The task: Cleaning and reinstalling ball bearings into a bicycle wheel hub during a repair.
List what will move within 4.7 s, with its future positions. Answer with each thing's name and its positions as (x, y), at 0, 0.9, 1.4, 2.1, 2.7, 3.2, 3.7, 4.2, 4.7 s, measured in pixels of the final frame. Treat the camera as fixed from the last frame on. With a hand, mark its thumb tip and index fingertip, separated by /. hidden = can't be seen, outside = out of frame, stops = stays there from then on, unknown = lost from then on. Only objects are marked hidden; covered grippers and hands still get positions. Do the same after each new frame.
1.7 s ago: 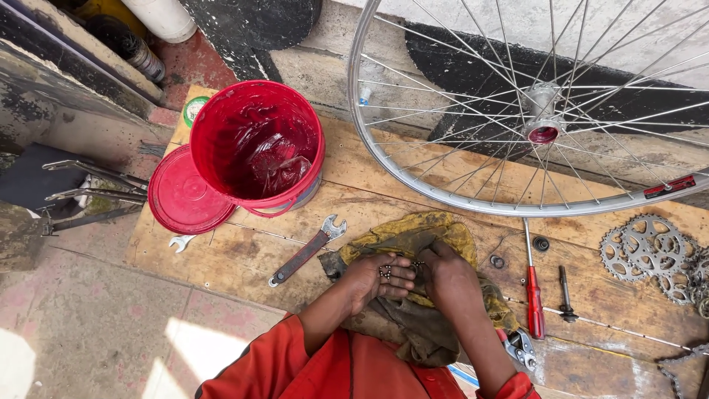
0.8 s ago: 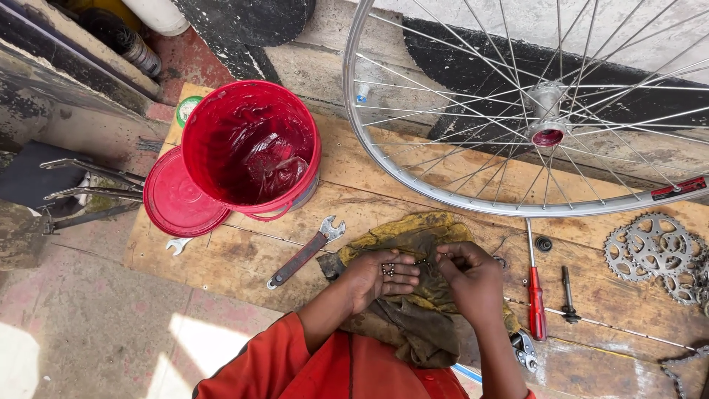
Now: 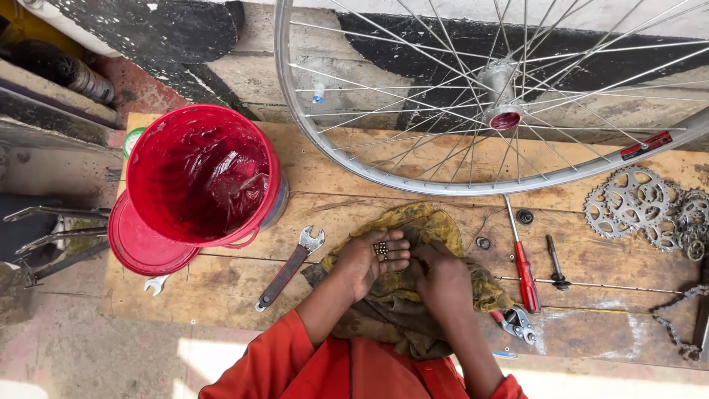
bunch of small steel ball bearings: (381, 250) (380, 248) (381, 248) (382, 247) (392, 243) (425, 238) (410, 224) stops
left hand: (384, 232)/(402, 235) (384, 230)/(401, 236) (386, 230)/(403, 237) (390, 229)/(404, 237) (402, 227)/(415, 236) (437, 220)/(452, 232) (422, 206)/(434, 217) stops
right hand: (416, 260)/(413, 255) (413, 274)/(421, 262) (416, 276)/(423, 265) (422, 272)/(429, 268) (443, 262)/(437, 255) (471, 254)/(489, 241) (421, 256)/(419, 252) (419, 261)/(414, 243) (426, 258)/(427, 251)

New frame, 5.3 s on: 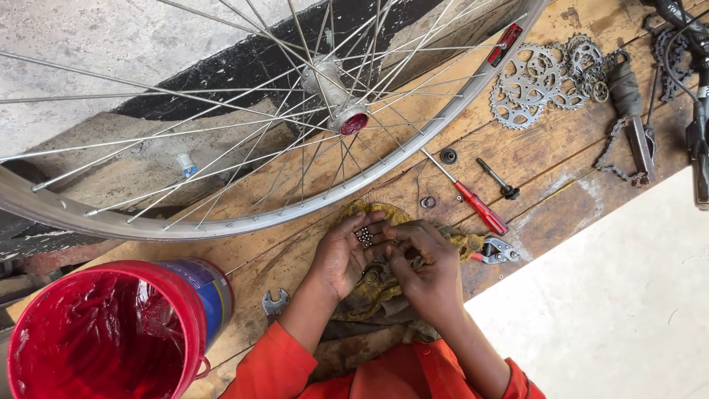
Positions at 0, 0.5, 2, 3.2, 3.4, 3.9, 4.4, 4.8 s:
bunch of small steel ball bearings: (363, 236) (349, 236) (354, 237) (359, 236) (369, 239) (418, 252) (427, 254) (425, 255)
left hand: (364, 214)/(383, 215) (348, 213)/(367, 215) (355, 214)/(373, 216) (359, 214)/(378, 214) (370, 214)/(390, 216) (403, 236)/(461, 245) (396, 248)/(476, 236) (396, 251)/(472, 226)
right hand: (389, 239)/(383, 228) (374, 283)/(373, 268) (370, 280)/(373, 282) (380, 254)/(376, 246) (410, 241)/(408, 238) (448, 225)/(400, 214) (450, 222)/(408, 211) (448, 223)/(402, 214)

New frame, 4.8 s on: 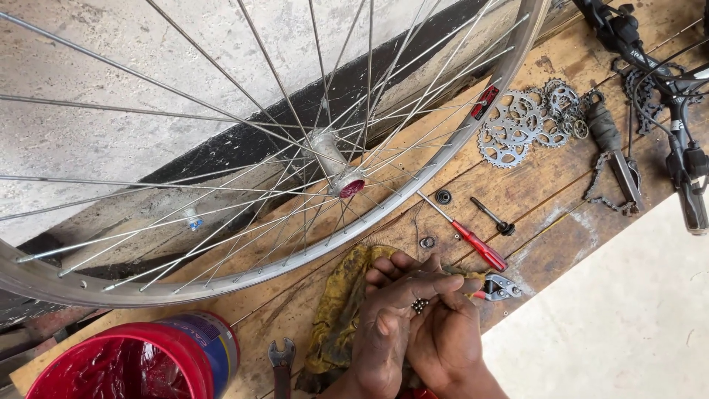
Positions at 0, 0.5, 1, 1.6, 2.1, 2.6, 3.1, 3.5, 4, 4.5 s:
bunch of small steel ball bearings: (420, 305) (422, 294) (423, 286) (417, 293) (411, 288) (410, 287) (411, 288) (410, 286) (413, 295) (416, 294)
left hand: (388, 314)/(459, 280) (435, 349)/(483, 306) (350, 283)/(399, 252) (349, 289)/(397, 237) (350, 271)/(373, 246) (397, 301)/(405, 272) (391, 289)/(395, 286) (410, 292)/(402, 282) (396, 283)/(398, 276) (395, 288)/(396, 285)
right hand: (441, 267)/(397, 259) (450, 265)/(404, 253) (438, 266)/(421, 259) (426, 274)/(411, 258) (426, 267)/(387, 258) (438, 261)/(388, 257) (429, 263)/(387, 257) stops

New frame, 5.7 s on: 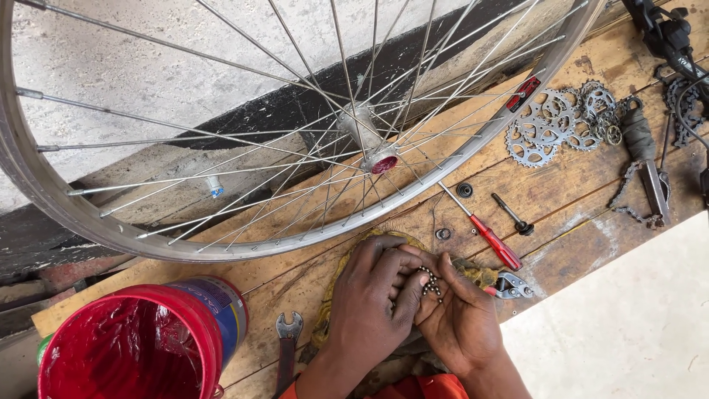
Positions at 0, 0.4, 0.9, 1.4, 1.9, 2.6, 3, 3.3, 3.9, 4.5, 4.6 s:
bunch of small steel ball bearings: (431, 283) (427, 284) (426, 285) (427, 285) (432, 289) (418, 242) (409, 207) (400, 200) (402, 209) (404, 217) (410, 220)
left hand: (420, 273)/(411, 262) (414, 282)/(408, 273) (410, 282)/(403, 272) (416, 283)/(410, 272) (421, 276)/(414, 268) (396, 256)/(394, 223) (356, 202)/(331, 185) (365, 193)/(324, 161) (362, 171)/(334, 167) (362, 176)/(337, 183) (373, 181)/(339, 192)
right hand: (444, 256)/(401, 248) (440, 259)/(393, 251) (439, 259)/(398, 252) (437, 261)/(398, 254) (432, 265)/(409, 253) (412, 255)/(405, 253) (402, 188)/(401, 186) (394, 174)/(392, 177) (388, 176)/(391, 180) (410, 198)/(388, 188) (415, 198)/(400, 193)

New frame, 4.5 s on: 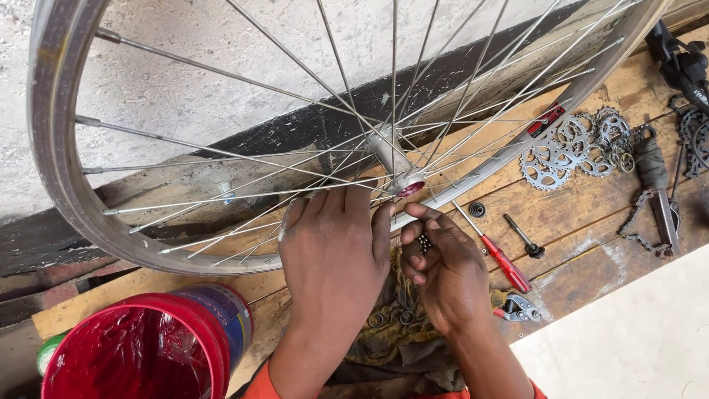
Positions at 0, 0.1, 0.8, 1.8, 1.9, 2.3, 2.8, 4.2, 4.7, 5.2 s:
bunch of small steel ball bearings: (424, 242) (430, 244) (435, 242) (425, 225) (426, 227) (429, 236) (441, 257) (450, 276) stops
left hand: (391, 202)/(364, 207) (400, 207)/(365, 216) (378, 204)/(366, 215) (367, 212)/(365, 215) (382, 204)/(368, 212) (394, 232)/(366, 214) (388, 204)/(358, 182) (442, 256)/(449, 239) (432, 256)/(432, 259) (433, 255)/(435, 248)
right hand: (432, 223)/(409, 211) (436, 223)/(421, 217) (439, 225)/(417, 214) (430, 244)/(404, 215) (423, 246)/(405, 218) (419, 245)/(405, 227) (448, 256)/(414, 233) (453, 251)/(421, 252) (450, 251)/(422, 262) (453, 254)/(420, 262)

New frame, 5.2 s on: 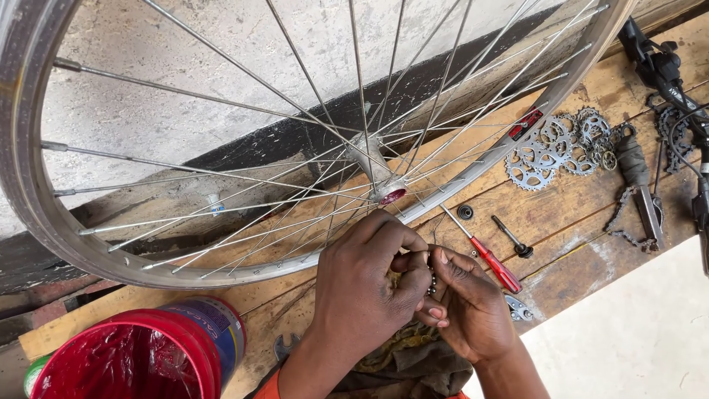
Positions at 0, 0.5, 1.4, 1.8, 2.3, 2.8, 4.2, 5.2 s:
bunch of small steel ball bearings: (432, 283) (435, 278) (434, 300) (430, 317) hidden hidden hidden hidden
left hand: (414, 260)/(415, 254) (384, 257)/(380, 272) (423, 284)/(425, 275) (423, 301)/(417, 295) (359, 258)/(354, 250) (366, 249)/(348, 222) (359, 236)/(354, 238) (356, 238)/(354, 235)
right hand: (436, 258)/(404, 267) (444, 253)/(409, 268) (432, 275)/(409, 280) (427, 291)/(425, 329) (411, 222)/(396, 253) (391, 206)/(384, 239) (395, 211)/(395, 244) (408, 249)/(397, 205)

